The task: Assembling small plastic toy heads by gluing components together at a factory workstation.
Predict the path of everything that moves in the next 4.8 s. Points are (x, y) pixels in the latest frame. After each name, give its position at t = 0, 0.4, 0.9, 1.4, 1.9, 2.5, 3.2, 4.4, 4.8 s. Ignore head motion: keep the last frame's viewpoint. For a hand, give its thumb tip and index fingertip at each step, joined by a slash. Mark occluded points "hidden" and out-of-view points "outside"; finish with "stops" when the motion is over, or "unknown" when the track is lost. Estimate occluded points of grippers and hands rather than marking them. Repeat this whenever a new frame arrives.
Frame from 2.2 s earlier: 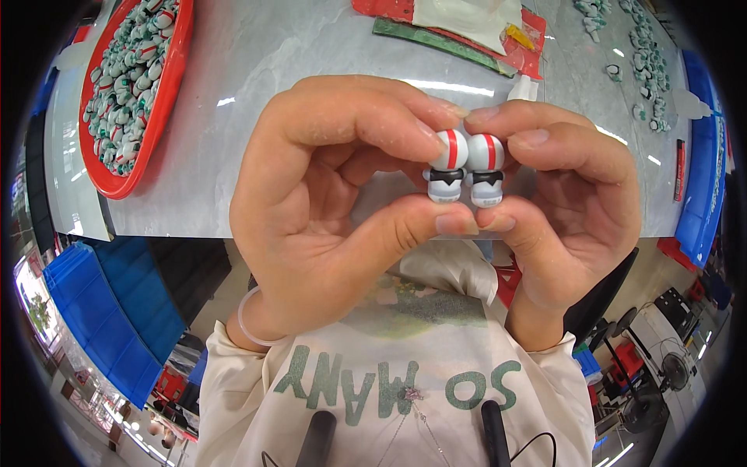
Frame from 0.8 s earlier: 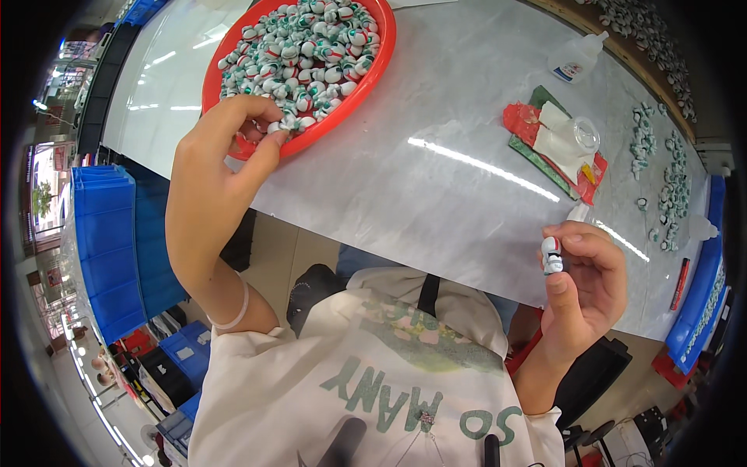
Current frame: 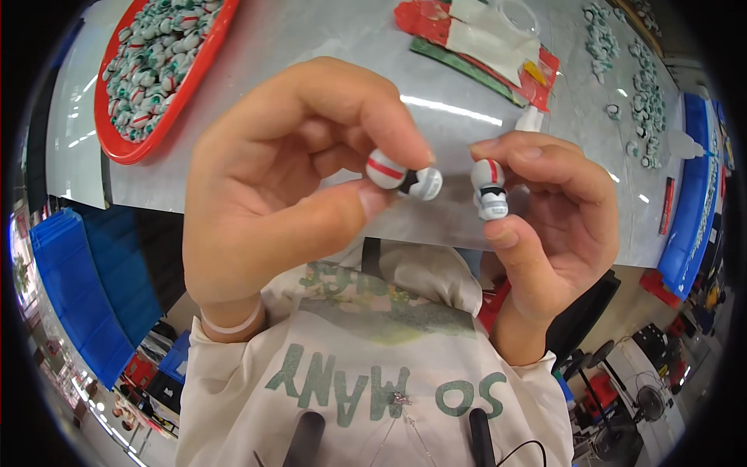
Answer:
white toy figurine with red stripe: (489, 189) (484, 195) (489, 191) (488, 185) (488, 188) (489, 184) (485, 173) (474, 176) (489, 186)
white toy figurine with red stripe: (403, 176) (453, 181) (448, 177) (449, 183) (453, 184) (453, 182) (452, 172) (396, 170) (386, 153)
left hand: (383, 205)/(382, 137) (462, 219)/(434, 126) (458, 209)/(437, 132) (458, 183)/(428, 117) (455, 182)/(427, 120) (446, 173)/(432, 126) (426, 159)/(447, 134) (466, 214)/(471, 144) (438, 159)/(454, 121)
right hand: (484, 239)/(526, 153) (474, 245)/(509, 176) (476, 243)/(526, 173) (467, 236)/(525, 164) (473, 228)/(529, 174) (473, 230)/(520, 177) (471, 224)/(514, 172) (459, 190)/(495, 144) (483, 197)/(504, 169)

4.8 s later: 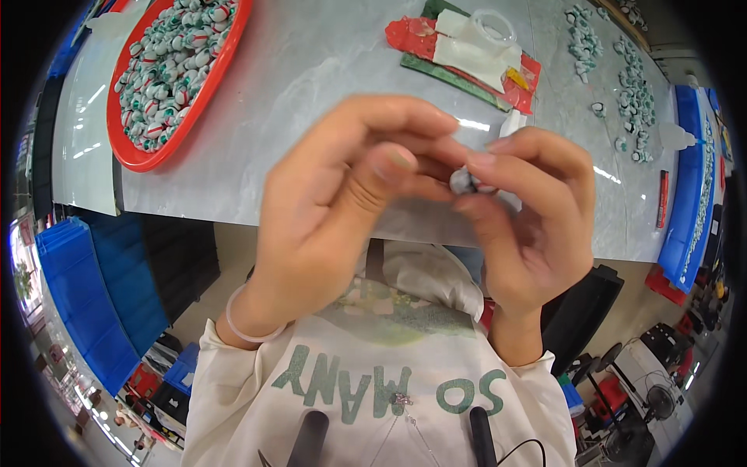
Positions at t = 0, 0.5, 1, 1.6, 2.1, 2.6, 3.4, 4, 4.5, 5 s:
white toy figurine with red stripe: (472, 181) (444, 212) (474, 192) (475, 189) (474, 188) (465, 186) (454, 179) (448, 174) stops
white toy figurine with red stripe: (374, 155) (360, 134) (401, 147) (422, 165) (438, 171) (437, 169) (429, 160) stops
left hand: (413, 153)/(435, 124) (369, 137)/(367, 91) (410, 174)/(401, 99) (439, 227)/(415, 112) (454, 237)/(426, 115) (454, 244)/(432, 127) (440, 207)/(392, 114) (434, 207)/(385, 113) (434, 209)/(390, 111) (441, 224)/(406, 113)
right hand: (468, 193)/(483, 164) (451, 226)/(474, 185) (467, 213)/(484, 181) (474, 222)/(502, 180) (491, 205)/(499, 158) (459, 220)/(475, 144) (459, 201)/(483, 144) (438, 211)/(492, 152) (440, 203)/(495, 158) (437, 208)/(485, 149)

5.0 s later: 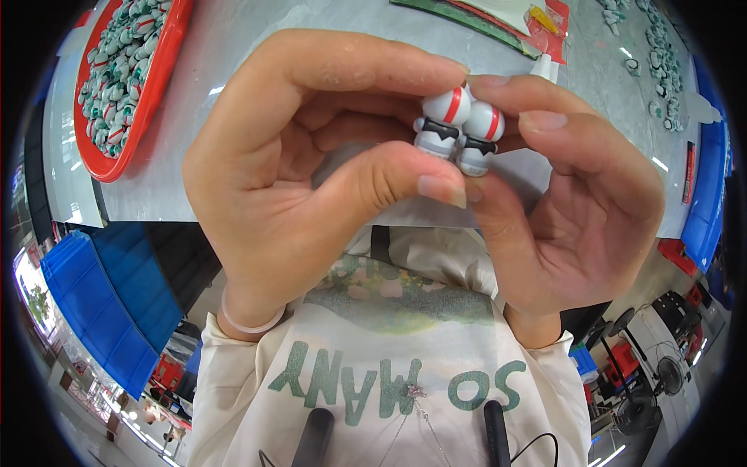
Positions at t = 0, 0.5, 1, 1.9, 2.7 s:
left hand: (467, 217)/(406, 59) (470, 217)/(417, 60) (465, 210)/(416, 68) (463, 187)/(462, 102) (143, 77)/(114, 43)
right hand: (457, 187)/(532, 109) (455, 182)/(513, 121) (463, 171)/(528, 126) (463, 170)/(487, 143) (474, 177)/(483, 154)

